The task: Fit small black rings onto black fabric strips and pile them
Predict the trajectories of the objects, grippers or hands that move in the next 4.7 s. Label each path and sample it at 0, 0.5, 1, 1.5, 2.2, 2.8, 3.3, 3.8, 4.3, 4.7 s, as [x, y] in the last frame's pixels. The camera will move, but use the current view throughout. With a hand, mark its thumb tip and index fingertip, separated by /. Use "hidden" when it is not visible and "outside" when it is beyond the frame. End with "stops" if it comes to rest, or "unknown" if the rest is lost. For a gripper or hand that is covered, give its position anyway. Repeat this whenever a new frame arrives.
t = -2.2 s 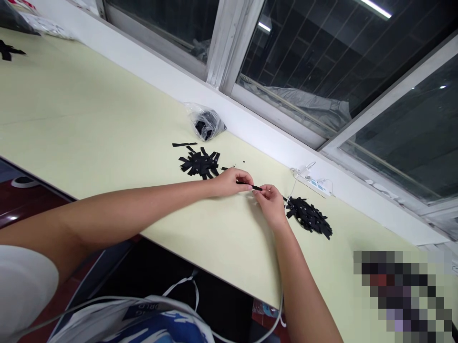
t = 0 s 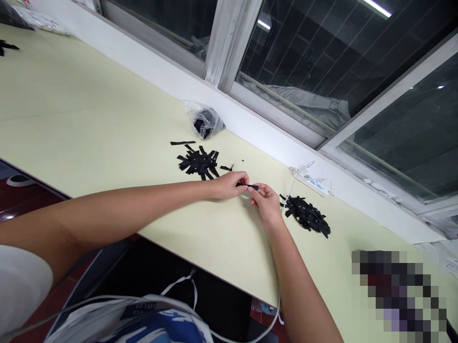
black fabric strip: [248, 186] [249, 186] [248, 186] [250, 185] [255, 188] [273, 186] [313, 210] hidden hidden hidden
black fabric strip: [226, 169] [226, 169] [226, 169] [226, 169] [226, 169] [226, 169] [228, 169] [229, 170] [237, 179] [252, 191]
left hand: [250, 189]/[247, 188] [251, 191]/[247, 189] [253, 192]/[247, 190] [252, 190]/[249, 188] [253, 191]/[251, 190] [249, 182]/[249, 178] [233, 176]/[238, 175] [219, 171]/[225, 172] [235, 175]/[234, 180] [247, 190]/[249, 194]
right hand: [249, 188]/[253, 187] [249, 189]/[253, 188] [250, 189]/[254, 189] [251, 187]/[255, 188] [251, 187]/[253, 185] [278, 187]/[279, 187] [311, 211]/[312, 212] [292, 192]/[297, 186] [263, 190]/[262, 186] [248, 192]/[246, 193]

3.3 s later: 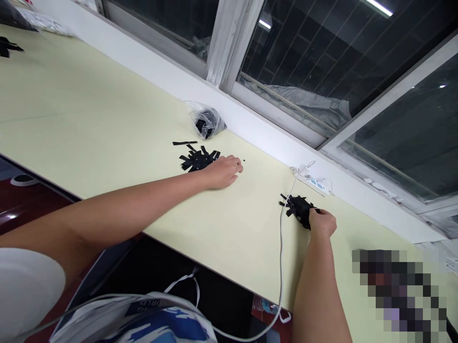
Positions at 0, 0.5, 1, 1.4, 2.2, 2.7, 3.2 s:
black fabric strip: [229, 169] [230, 170] [239, 179] [253, 191] [251, 190] [252, 192] hidden
left hand: [235, 176]/[239, 175] [220, 170]/[226, 172] [237, 175]/[236, 180] [249, 190]/[250, 194] [248, 189]/[255, 185] [247, 192]/[251, 197] [244, 187]/[244, 197]
right hand: [312, 210]/[313, 211] [293, 191]/[298, 186] [264, 189]/[263, 186] [250, 192]/[247, 193] [252, 190]/[253, 194] [250, 191]/[246, 192] [247, 191]/[243, 192]

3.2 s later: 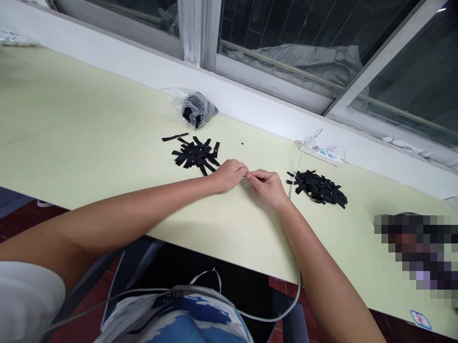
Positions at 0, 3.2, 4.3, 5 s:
black fabric strip: hidden [238, 181] [261, 173] [260, 169]
left hand: [244, 172]/[246, 182] [246, 166]/[245, 175] [246, 164]/[246, 170] [246, 181]/[243, 180]

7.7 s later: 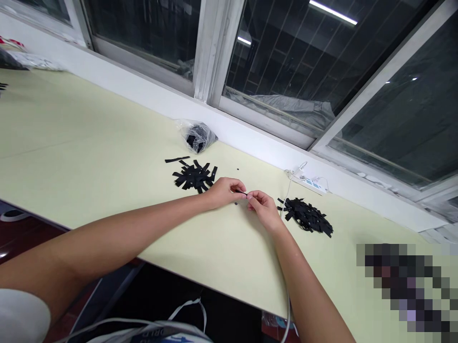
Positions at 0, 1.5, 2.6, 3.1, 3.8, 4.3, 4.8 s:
black fabric strip: [243, 192] [239, 186] [247, 203] [243, 195] [249, 194] [302, 208] hidden
left hand: [245, 196]/[245, 194] [238, 186]/[240, 187] [243, 197]/[245, 197] [244, 198]/[246, 198] [245, 194]/[247, 193] [216, 166]/[218, 166] [220, 174]/[223, 175]
right hand: [248, 196]/[247, 198] [245, 204]/[242, 200] [245, 197]/[251, 194] [244, 197]/[249, 195] [251, 195]/[254, 193] [304, 209]/[305, 208] [278, 194]/[281, 189]

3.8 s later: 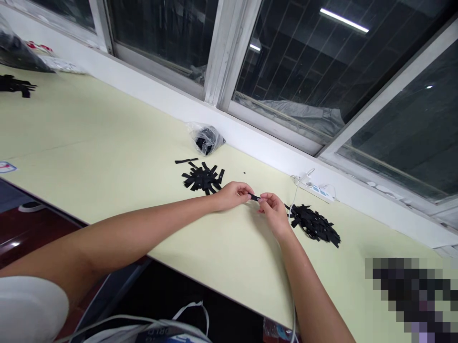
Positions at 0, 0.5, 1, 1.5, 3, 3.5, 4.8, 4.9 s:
black fabric strip: [255, 198] [308, 215] hidden hidden hidden hidden hidden hidden
black fabric strip: hidden hidden [227, 175] [248, 205] [252, 200] [253, 199] [260, 199] [259, 200]
left hand: [252, 198]/[254, 196] [224, 168]/[225, 168] [227, 176]/[230, 177] [252, 204]/[262, 195] [248, 202]/[255, 208] [245, 195]/[249, 195] [251, 201]/[253, 200] [251, 201]/[252, 199]
right hand: [258, 198]/[261, 197] [310, 216]/[312, 215] [285, 200]/[288, 195] [252, 202]/[248, 202] [251, 200]/[248, 202] [256, 199]/[257, 201] stops

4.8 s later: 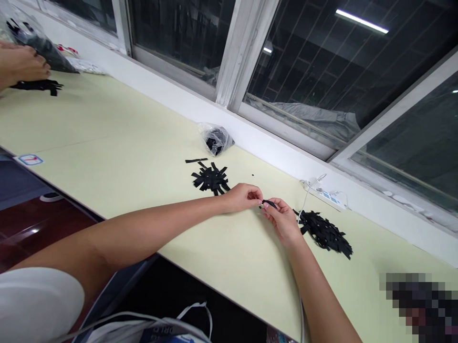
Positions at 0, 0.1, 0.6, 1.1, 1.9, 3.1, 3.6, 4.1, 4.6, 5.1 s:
black fabric strip: [269, 203] [269, 203] [268, 203] [266, 201] [255, 191] [263, 208] [264, 209] [262, 208] [261, 207] [260, 202]
small black ring: [260, 207] [260, 207] [260, 207] [260, 207] [261, 206] [269, 199] hidden hidden hidden hidden
left hand: [261, 204]/[262, 203] [260, 204]/[261, 202] [261, 204]/[261, 203] [261, 201]/[260, 201] [258, 193]/[258, 195] [262, 210]/[266, 212] [261, 205]/[263, 207] stops
right hand: [265, 205]/[268, 203] [264, 205]/[267, 203] [264, 204]/[268, 203] [264, 203]/[269, 202] [263, 207]/[259, 207] [271, 200]/[275, 199] [265, 203]/[267, 203] [262, 206]/[266, 204] stops

